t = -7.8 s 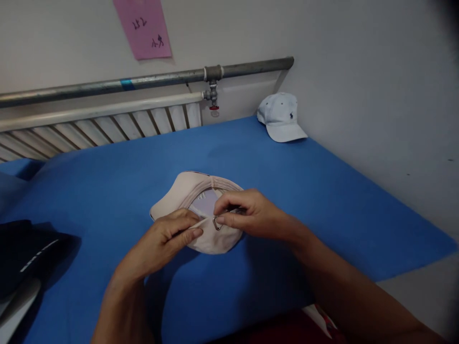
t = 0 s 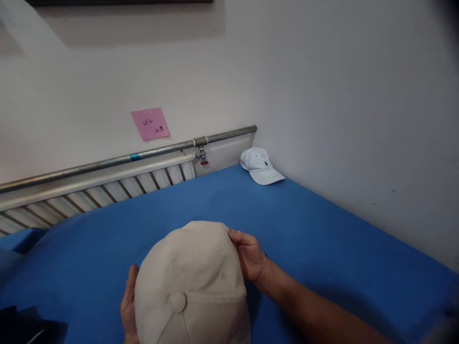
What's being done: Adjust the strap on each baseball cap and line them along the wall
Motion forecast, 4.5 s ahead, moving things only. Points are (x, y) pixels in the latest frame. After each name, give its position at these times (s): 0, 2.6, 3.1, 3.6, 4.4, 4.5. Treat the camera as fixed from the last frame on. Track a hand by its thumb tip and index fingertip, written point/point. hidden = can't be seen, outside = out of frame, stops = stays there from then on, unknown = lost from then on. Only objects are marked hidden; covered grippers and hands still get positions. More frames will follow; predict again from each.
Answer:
beige baseball cap: (192, 285) (229, 167) (231, 170) stops
right hand: (229, 235)/(217, 230) (241, 177)/(240, 177) unknown

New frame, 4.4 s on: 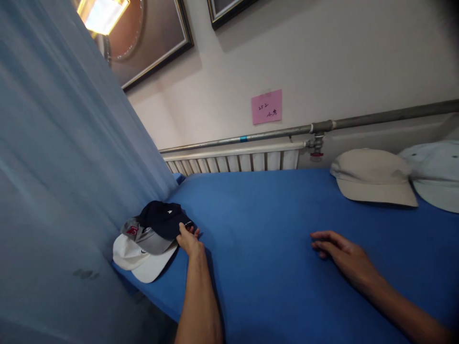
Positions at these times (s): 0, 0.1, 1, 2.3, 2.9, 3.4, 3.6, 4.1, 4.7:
navy baseball cap: (166, 219) (166, 219) (297, 249) (302, 236) (301, 238) (299, 239) (300, 238) (304, 236) (306, 237)
left hand: (180, 223)/(184, 224) (180, 223)/(182, 224) (254, 216)/(247, 206) (281, 236)/(279, 233) (287, 243)/(284, 241) (281, 237)/(284, 239) (283, 237)/(284, 239) (287, 233)/(285, 233) (287, 232)/(285, 233)
right hand: (317, 239)/(311, 236) (318, 240)/(310, 237) (331, 241)/(331, 241) (321, 292)/(316, 296) (346, 218)/(341, 217) (304, 232)/(303, 238) (303, 235)/(301, 238) (305, 241)/(306, 248) (302, 242)/(301, 248)

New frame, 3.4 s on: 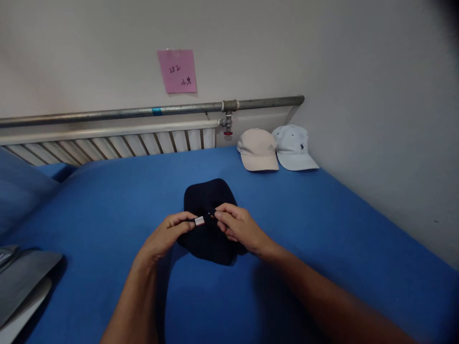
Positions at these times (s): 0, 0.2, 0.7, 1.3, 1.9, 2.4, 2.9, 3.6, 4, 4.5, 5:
left hand: (196, 223)/(200, 223) (198, 222)/(200, 223) (199, 219)/(199, 218) (200, 217)/(200, 218) (202, 219)/(202, 219) (203, 218)/(202, 218) (204, 218)/(203, 220) (206, 221)/(205, 222) (208, 220)/(205, 221) (208, 222)/(207, 223) (209, 224)/(207, 224)
right hand: (214, 212)/(215, 218) (214, 215)/(213, 219) (215, 222)/(216, 228) (213, 224)/(213, 230) (213, 226)/(214, 231) (213, 225)/(213, 230) (213, 225)/(214, 231) (211, 226)/(212, 227) (213, 229)/(213, 228) (219, 229)/(217, 222) (220, 233)/(218, 224)

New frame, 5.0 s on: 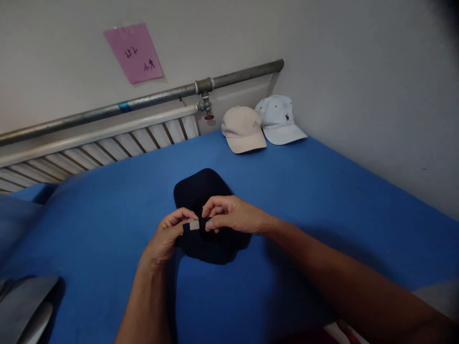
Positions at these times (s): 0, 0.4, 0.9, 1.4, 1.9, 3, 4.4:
left hand: (196, 220)/(195, 219) (199, 222)/(198, 221) (200, 227)/(198, 223) (202, 226)/(200, 226) (204, 228)/(201, 227) (203, 223)/(204, 221) (194, 225)/(192, 231)
right hand: (208, 227)/(205, 218) (209, 228)/(204, 219) (212, 225)/(206, 220) (215, 233)/(207, 225) (210, 234)/(206, 227) (212, 231)/(209, 224) (204, 238)/(204, 232)

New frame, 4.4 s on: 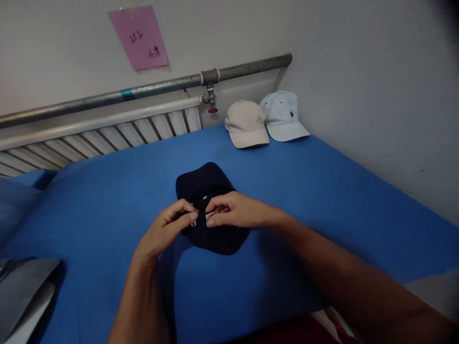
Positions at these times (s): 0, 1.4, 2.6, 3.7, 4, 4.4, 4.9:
left hand: (197, 212)/(194, 219) (196, 209)/(192, 219) (190, 205)/(190, 204) (201, 208)/(190, 210) (202, 209)/(190, 211) (201, 210)/(189, 209) (198, 208)/(186, 207)
right hand: (206, 225)/(206, 220) (198, 218)/(197, 213) (205, 210)/(207, 213) (209, 211)/(207, 216) (207, 211)/(207, 218) (205, 210)/(207, 213) (207, 207)/(203, 200)

